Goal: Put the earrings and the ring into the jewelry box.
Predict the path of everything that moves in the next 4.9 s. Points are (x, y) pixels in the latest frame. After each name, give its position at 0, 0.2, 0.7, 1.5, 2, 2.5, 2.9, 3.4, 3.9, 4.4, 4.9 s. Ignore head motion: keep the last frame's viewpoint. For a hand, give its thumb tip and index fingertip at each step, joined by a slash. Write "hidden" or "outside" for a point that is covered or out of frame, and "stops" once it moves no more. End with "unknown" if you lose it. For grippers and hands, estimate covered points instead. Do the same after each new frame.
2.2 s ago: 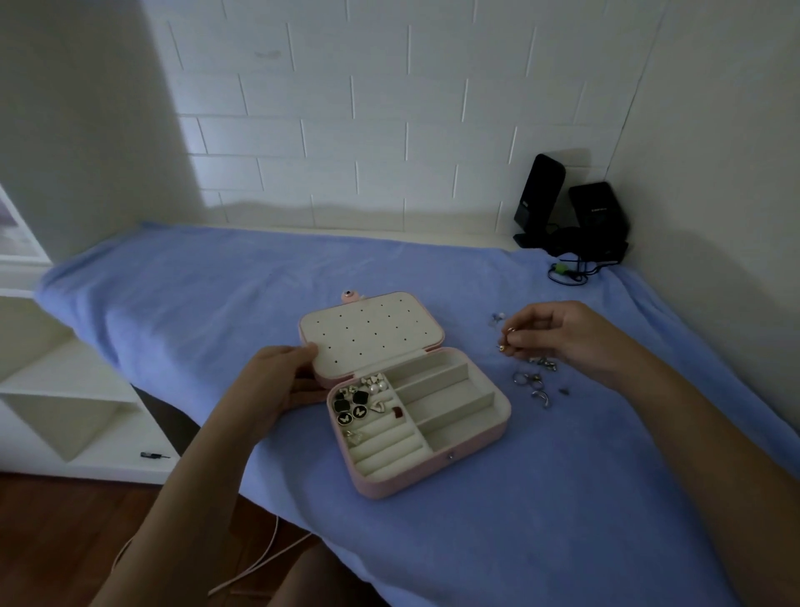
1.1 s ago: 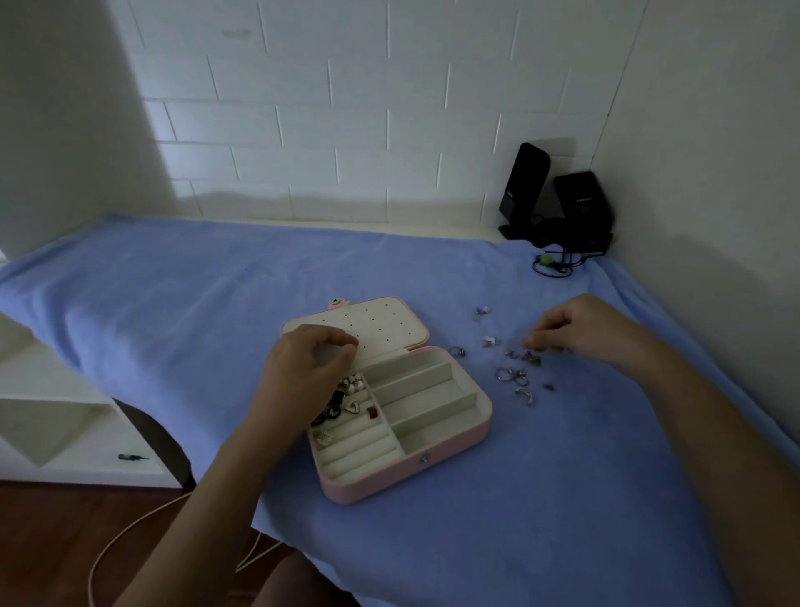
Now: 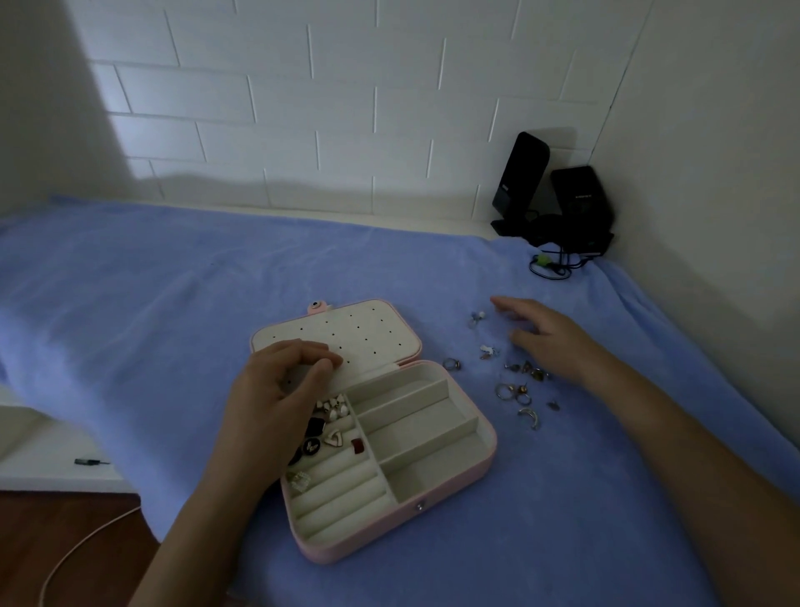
blue bead dangling earring: (476, 318) (476, 318) (483, 337) (394, 356) (379, 357) (364, 358) (360, 358) (361, 356) (363, 353) (354, 348) (367, 341)
left hand: (324, 357)/(342, 358) (324, 357)/(341, 357) (323, 356)/(342, 357) (356, 366)/(357, 352) (350, 371)/(358, 338) (363, 384)/(369, 358) (362, 346)/(358, 341) (358, 367)/(365, 339) (343, 366)/(349, 361) (331, 351)/(355, 380) (375, 362)/(367, 345)
right hand: (512, 330)/(492, 299) (504, 335)/(470, 308) (489, 337)/(477, 333) (412, 367)/(391, 345) (343, 340)/(338, 331) (356, 347)/(360, 358) (355, 337)/(367, 365) (340, 339)/(361, 348) (360, 331)/(375, 343) (361, 318)/(398, 364) (352, 309)/(387, 355)

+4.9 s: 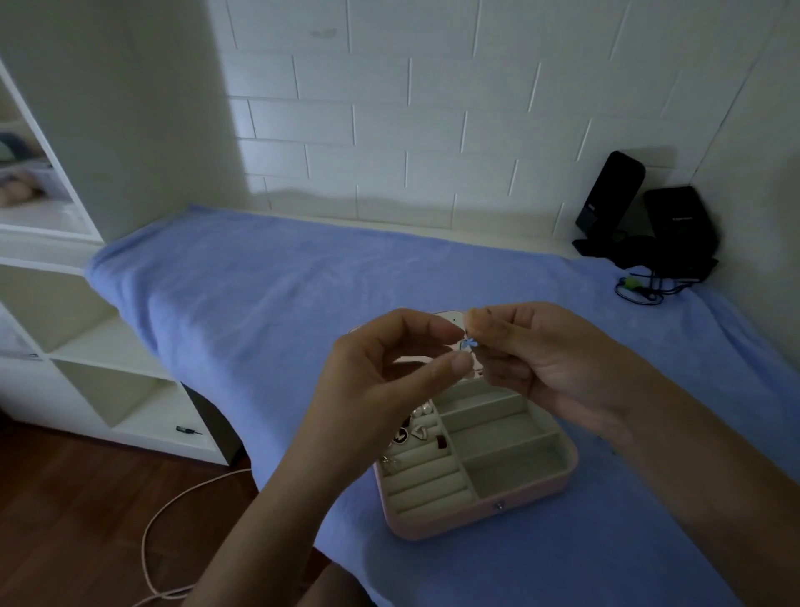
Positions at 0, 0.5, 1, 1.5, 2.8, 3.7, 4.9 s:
blue bead dangling earring: (469, 344) (454, 346) (449, 358) (455, 360) (417, 425) hidden (414, 412)
left hand: (477, 362)/(466, 348) (462, 362)/(454, 358) (449, 362)/(448, 351) (461, 365)/(448, 349) (416, 433)/(381, 484) (424, 453)/(395, 464) (429, 433)/(392, 424)
right hand: (460, 315)/(486, 358) (454, 319)/(454, 364) (441, 335)/(438, 373) (447, 334)/(455, 369) (427, 413)/(429, 414) (413, 424)/(391, 415) (417, 426)/(400, 402)

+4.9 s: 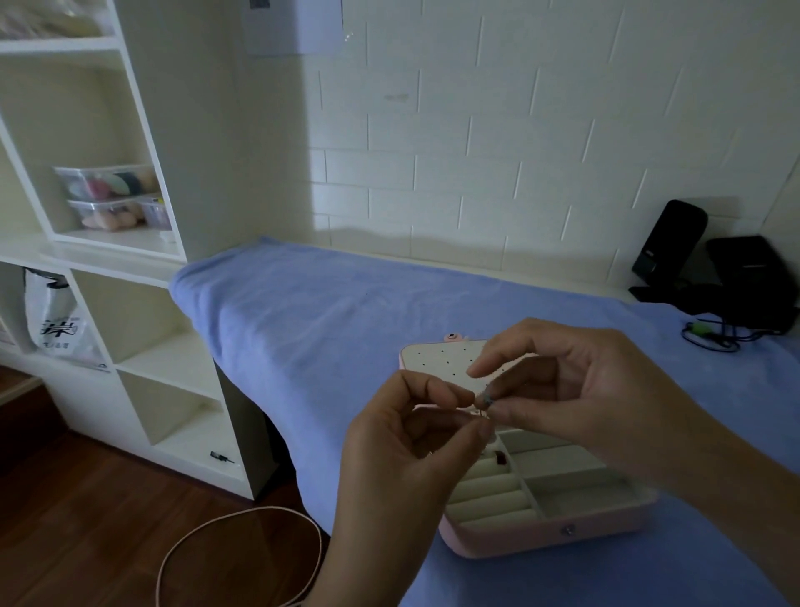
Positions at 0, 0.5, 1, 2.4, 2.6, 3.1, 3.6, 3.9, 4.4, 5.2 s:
blue bead dangling earring: (484, 403) (475, 393) (483, 400) (496, 482) (494, 479) (489, 478) (492, 476) (496, 474) stops
left hand: (497, 430)/(460, 414) (484, 413)/(472, 410) (489, 429)/(468, 420) (457, 447)/(482, 449) (472, 450)/(481, 449) (476, 456)/(482, 452) (495, 460)/(503, 450) (494, 464)/(503, 452) (513, 422)/(511, 423) (507, 428)/(517, 433)
right hand: (485, 420)/(474, 386) (487, 409)/(480, 387) (480, 405)/(463, 388) (472, 463)/(463, 462) (471, 461)/(468, 461) (472, 463)/(468, 457) (505, 406)/(502, 404) (515, 397)/(511, 399) (677, 406)/(652, 407) (659, 418)/(616, 397)

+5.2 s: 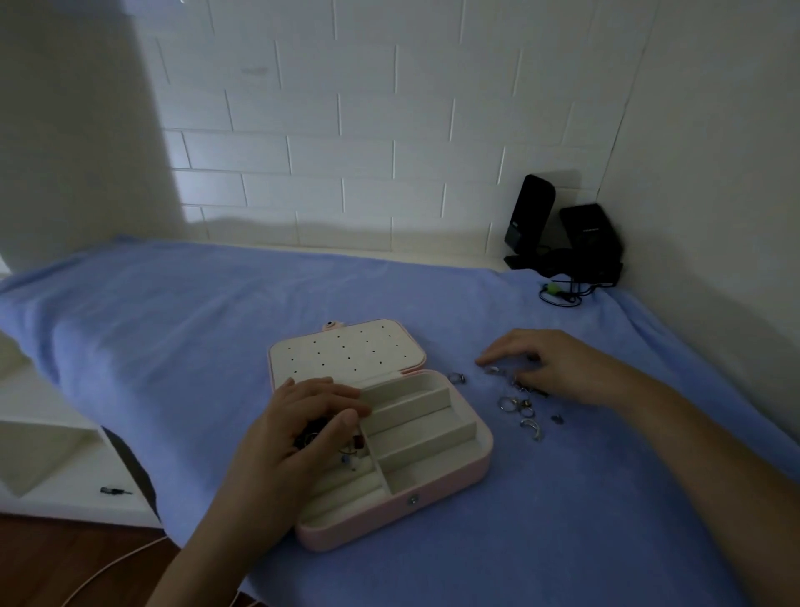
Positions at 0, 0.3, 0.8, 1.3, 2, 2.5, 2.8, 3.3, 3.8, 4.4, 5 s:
light blue and pearl earring: (492, 370) (493, 370) (500, 336) (443, 355) (396, 379) (364, 386) (323, 408) (282, 434) (287, 450) (316, 444) (328, 467)
left hand: (350, 412)/(372, 413) (350, 415)/(371, 415) (353, 412)/(373, 413) (399, 362)/(406, 369) (393, 385)/(393, 382) (366, 389)/(374, 394) (337, 428)/(340, 415) (294, 458)/(301, 422) (307, 458)/(312, 455) (280, 440)/(295, 440) (301, 442)/(306, 445)
right hand: (512, 374)/(477, 361) (492, 368)/(482, 365) (498, 342)/(495, 338) (430, 358)/(426, 347) (399, 374)/(380, 356) (371, 404)/(363, 371) (342, 419)/(338, 394) (298, 440)/(290, 421) (294, 465)/(291, 452) (312, 455)/(308, 445) (315, 452)/(316, 432)

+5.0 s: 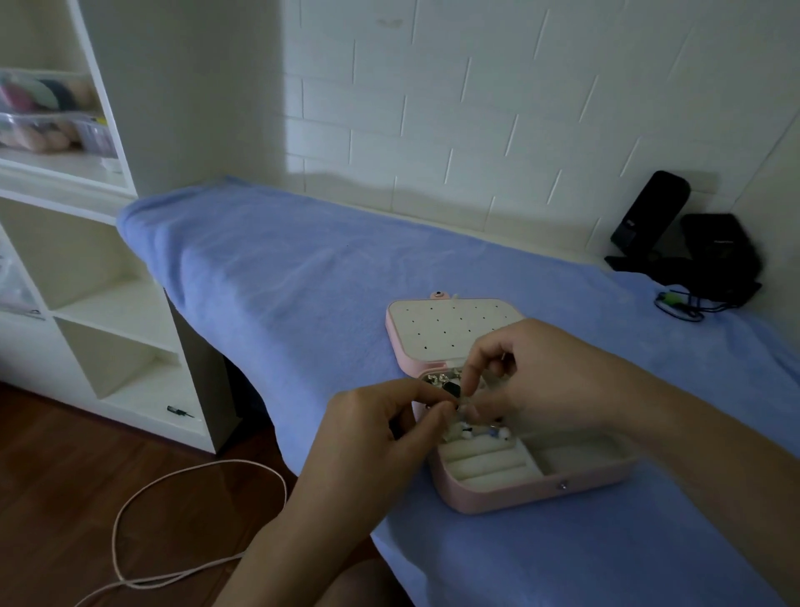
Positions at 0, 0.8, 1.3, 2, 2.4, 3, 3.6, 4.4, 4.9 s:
pink jewelry box: (495, 400) (495, 400) (495, 400) (499, 402) (411, 388) (462, 360) (506, 392) (517, 391) (517, 391)
small gold earring: hidden hidden hidden hidden hidden (676, 404) (676, 404) (670, 408) (672, 387)
left hand: (450, 405)/(463, 410) (482, 394)/(499, 390) (450, 380)/(479, 379) (416, 324)/(425, 353) (336, 280)/(345, 327) (402, 264)/(407, 304) (437, 291)/(437, 322) (446, 292)/(439, 291) (542, 310)/(559, 315)
right hand: (454, 418)/(460, 399) (656, 370)/(633, 367) (666, 419)/(667, 416) (632, 415)/(631, 405) (635, 395)/(629, 384) (683, 385)/(650, 384) (677, 425)/(663, 399) (669, 421)/(661, 408) (667, 393)/(673, 386)

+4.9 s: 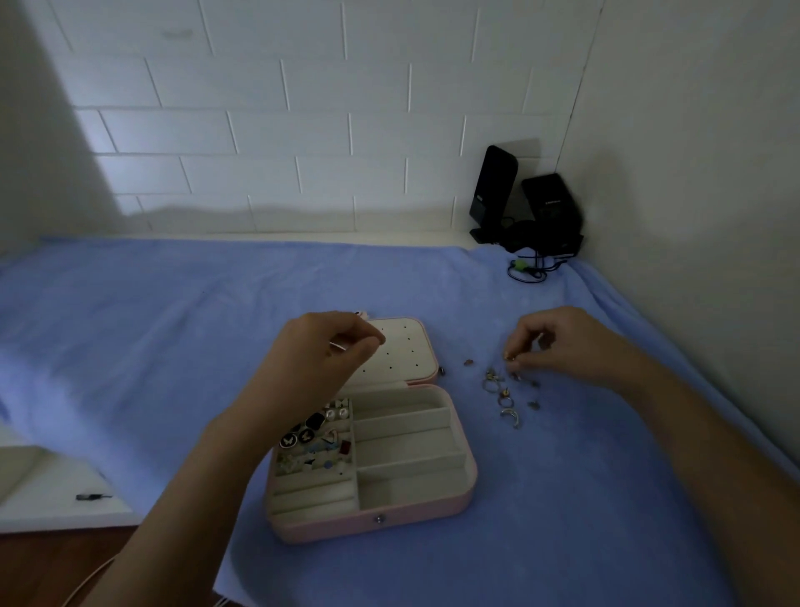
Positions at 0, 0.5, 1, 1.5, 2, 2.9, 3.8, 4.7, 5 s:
small gold earring: (510, 363) (433, 342) (382, 349) (301, 331) (292, 338) (276, 352) (297, 443) (292, 461) (293, 465)
left hand: (377, 336)/(390, 339) (415, 358)/(418, 343) (388, 360)/(381, 351) (292, 330)/(299, 340) (290, 351)/(297, 359) (282, 359)/(285, 359) (296, 455)/(304, 457) (255, 443)/(284, 436) (274, 448)/(289, 440)
right hand: (508, 368)/(509, 363) (438, 340)/(439, 340) (387, 339)/(390, 346) (302, 330)/(287, 309) (299, 347)/(293, 335) (287, 351)/(280, 337) (301, 432)/(303, 416) (287, 454)/(299, 437) (294, 452)/(291, 442)

